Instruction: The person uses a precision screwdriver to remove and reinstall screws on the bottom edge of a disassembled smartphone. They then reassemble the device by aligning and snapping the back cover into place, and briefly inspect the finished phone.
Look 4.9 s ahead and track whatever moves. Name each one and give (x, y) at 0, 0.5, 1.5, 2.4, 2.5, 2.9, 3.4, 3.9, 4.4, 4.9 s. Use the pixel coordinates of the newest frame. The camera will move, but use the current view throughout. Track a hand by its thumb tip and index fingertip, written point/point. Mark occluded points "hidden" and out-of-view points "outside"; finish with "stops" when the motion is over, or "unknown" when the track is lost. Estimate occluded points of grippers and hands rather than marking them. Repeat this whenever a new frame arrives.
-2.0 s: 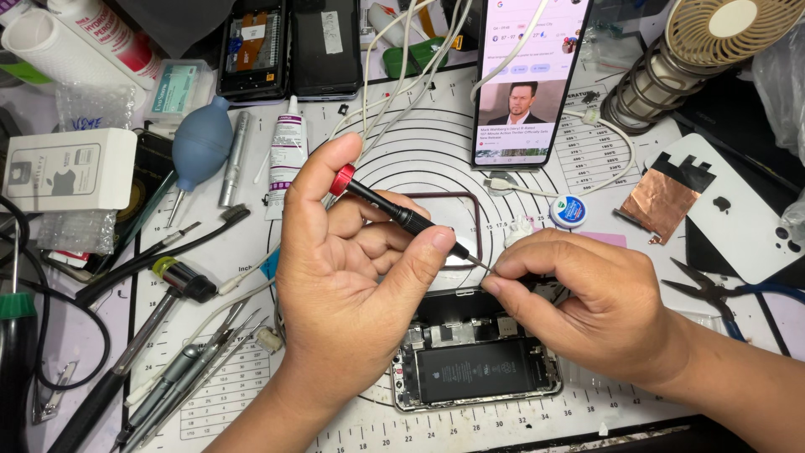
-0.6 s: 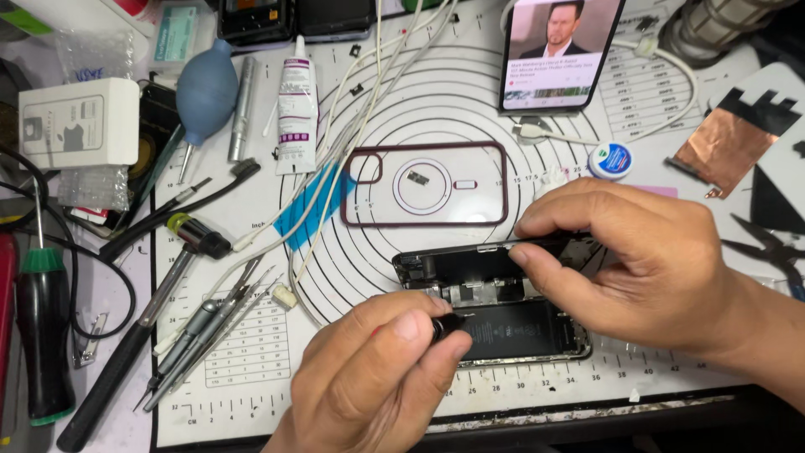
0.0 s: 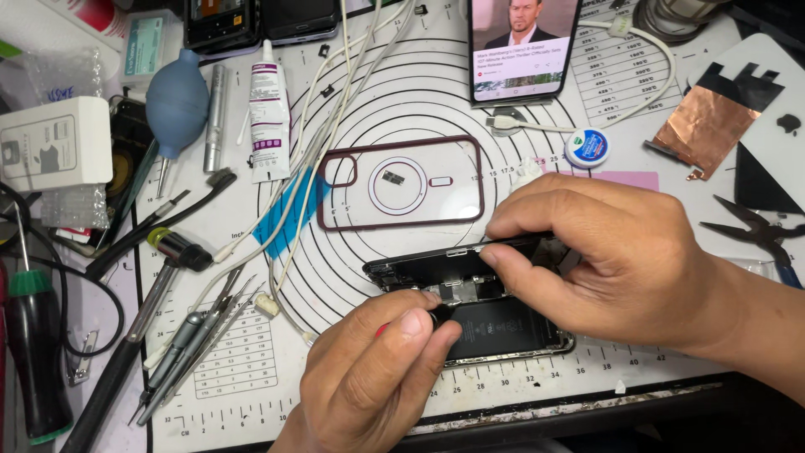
black precision screwdriver with red cap: (436, 316) (445, 342) (436, 339) (422, 350) (385, 357) (246, 336) (317, 155) (317, 153) (317, 150) (324, 156)
opened smartphone with hinged screen: (484, 308) (501, 306) (472, 309) (474, 320) (462, 320) (443, 329) (427, 340) stops
left hand: (458, 327)/(418, 312) (480, 356)/(508, 325) (459, 374)/(484, 340) (421, 356)/(445, 273) (406, 341)/(387, 253) (283, 347)/(194, 302) (346, 184)/(273, 93) (348, 176)/(271, 85) (350, 175)/(273, 84) (353, 179)/(280, 87)
right hand: (493, 252)/(505, 229) (493, 253)/(506, 232) (480, 261)/(487, 237) (473, 261)/(480, 238) (474, 261)/(481, 238) (478, 273)/(481, 245) (470, 295)/(468, 257) (467, 290)/(466, 252) (469, 287)/(468, 252) (469, 283)/(467, 252)

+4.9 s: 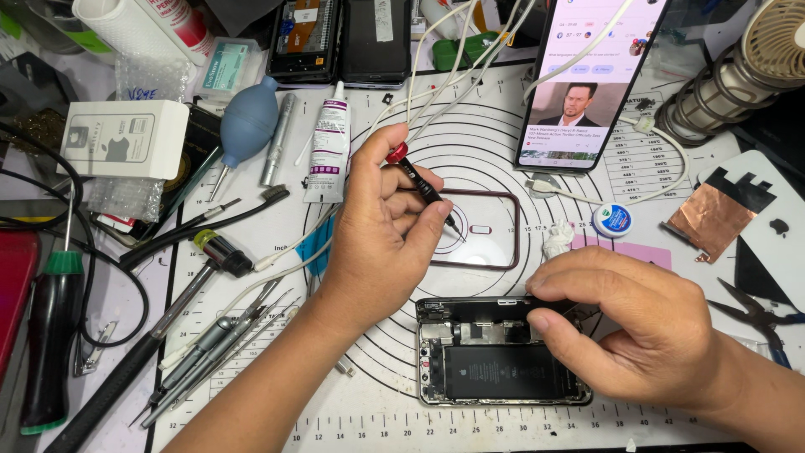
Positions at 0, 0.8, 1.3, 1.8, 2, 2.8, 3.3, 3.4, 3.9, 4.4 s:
black precision screwdriver with red cap: (424, 187) (455, 197) (472, 199) (489, 172) (484, 169) (415, 161) (430, 163) (432, 162) (423, 157) (452, 189)
left hand: (443, 210)/(403, 128) (454, 248)/(460, 240) (450, 243)/(449, 244) (472, 224)/(465, 222) (456, 217)/(460, 216) (435, 183)/(412, 78) (450, 187)/(425, 88) (454, 187)/(432, 91) (449, 172)/(405, 81) (483, 189)/(432, 124)
right hand: (540, 312)/(546, 285) (540, 307)/(548, 283) (541, 311)/(550, 286) (540, 312)/(545, 287) (538, 309)/(544, 284) (534, 309)/(539, 282) (531, 310)/(534, 286) (530, 311)/(533, 285) (542, 288)/(547, 270) (545, 287)/(563, 271)

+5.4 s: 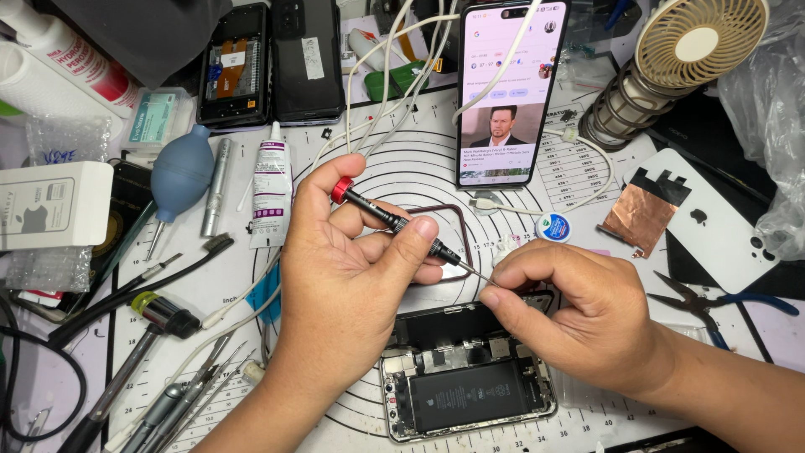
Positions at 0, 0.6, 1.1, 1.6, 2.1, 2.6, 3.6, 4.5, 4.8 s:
black precision screwdriver with red cap: (395, 224) (394, 225) (393, 226) (461, 395) (467, 383) (471, 379) hidden (418, 329) (421, 323)
opened smartphone with hinged screen: (465, 372) (466, 371) (463, 373) (485, 369) (501, 359) (513, 358) (515, 366) (471, 362) (471, 364)
right hand: (492, 299)/(505, 288) (493, 297)/(506, 287) (491, 302)/(503, 286) (496, 326)/(486, 284) (510, 327)/(497, 290) (514, 328)/(502, 293) (505, 330)/(500, 293) (503, 353)/(505, 325) (497, 356)/(502, 327)

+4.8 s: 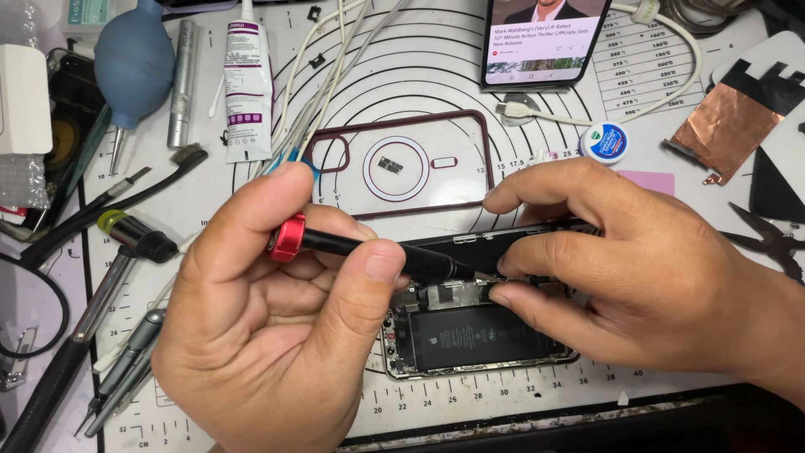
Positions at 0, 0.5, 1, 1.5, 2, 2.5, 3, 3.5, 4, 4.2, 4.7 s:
black precision screwdriver with red cap: (405, 260) (407, 261) (407, 262) (399, 297) (435, 301) (437, 300) (437, 300) (392, 294) stops
left hand: (382, 249)/(288, 176) (378, 262)/(285, 190) (387, 268)/(295, 200) (411, 316)/(343, 249) (438, 318)/(416, 273) (438, 319)/(421, 276) (438, 318)/(421, 278) (369, 311)/(293, 250) (369, 300)/(297, 243) stops
right hand: (507, 301)/(518, 267) (503, 295)/(513, 261) (502, 292)/(513, 259) (517, 261)/(510, 230) (516, 263)/(510, 231) (517, 263)/(510, 235) (521, 266)/(513, 244) (522, 301)/(531, 277) (517, 307)/(521, 283) stops

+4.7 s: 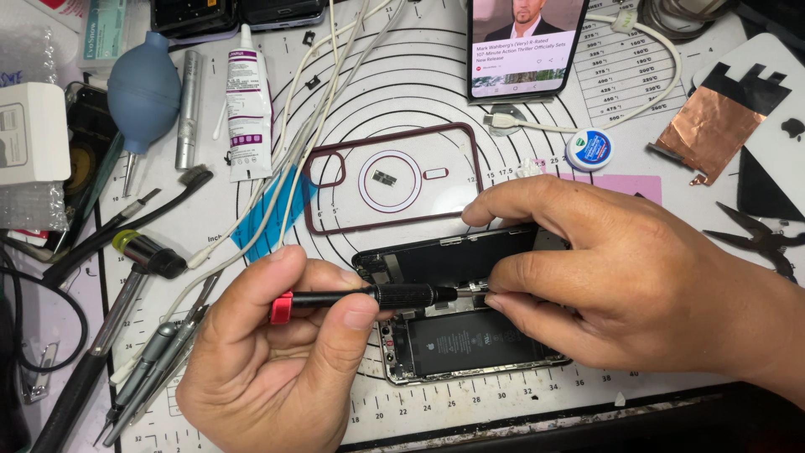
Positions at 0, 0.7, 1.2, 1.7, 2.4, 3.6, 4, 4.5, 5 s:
black precision screwdriver with red cap: (382, 297) (379, 299) (395, 309) (420, 318) (457, 330) (437, 303) (369, 280) (434, 346) (453, 327)
opened smartphone with hinged screen: (464, 310) (463, 311) (471, 312) (501, 302) (482, 298) (469, 290) (466, 298) (465, 309) (469, 301)
left hand: (364, 308)/(296, 258) (357, 312)/(290, 261) (412, 314)/(349, 263) (498, 314)/(488, 276) (480, 369)/(495, 323) (448, 354)/(406, 311) (344, 285)/(284, 225) (417, 379)/(409, 354) (440, 354)/(425, 332)
right hand: (503, 308)/(503, 285) (503, 305)/(504, 282) (519, 269)/(495, 248) (518, 260)/(501, 241) (519, 265)/(499, 240) (511, 256)/(494, 228) (512, 264)/(490, 216) (528, 287)/(507, 254) (529, 279)/(511, 241)

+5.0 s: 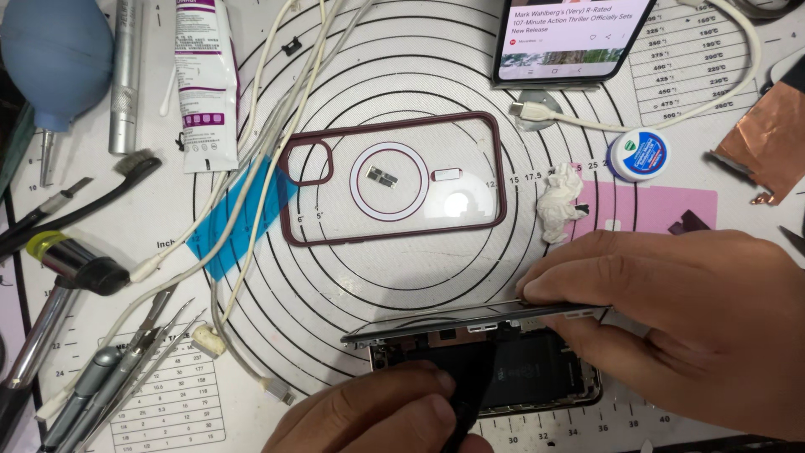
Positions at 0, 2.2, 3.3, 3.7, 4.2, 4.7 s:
black precision screwdriver with red cap: (468, 396) hidden (449, 370) (479, 398) (508, 397) (494, 402)
opened smartphone with hinged screen: (485, 355) (582, 348) (482, 346) (488, 360) (562, 349) (568, 350)
right hand: (561, 330)/(541, 284) (607, 352)/(577, 308) (576, 293)/(555, 253) (569, 325)/(550, 279) (592, 338)/(574, 293) (609, 349)/(575, 304)

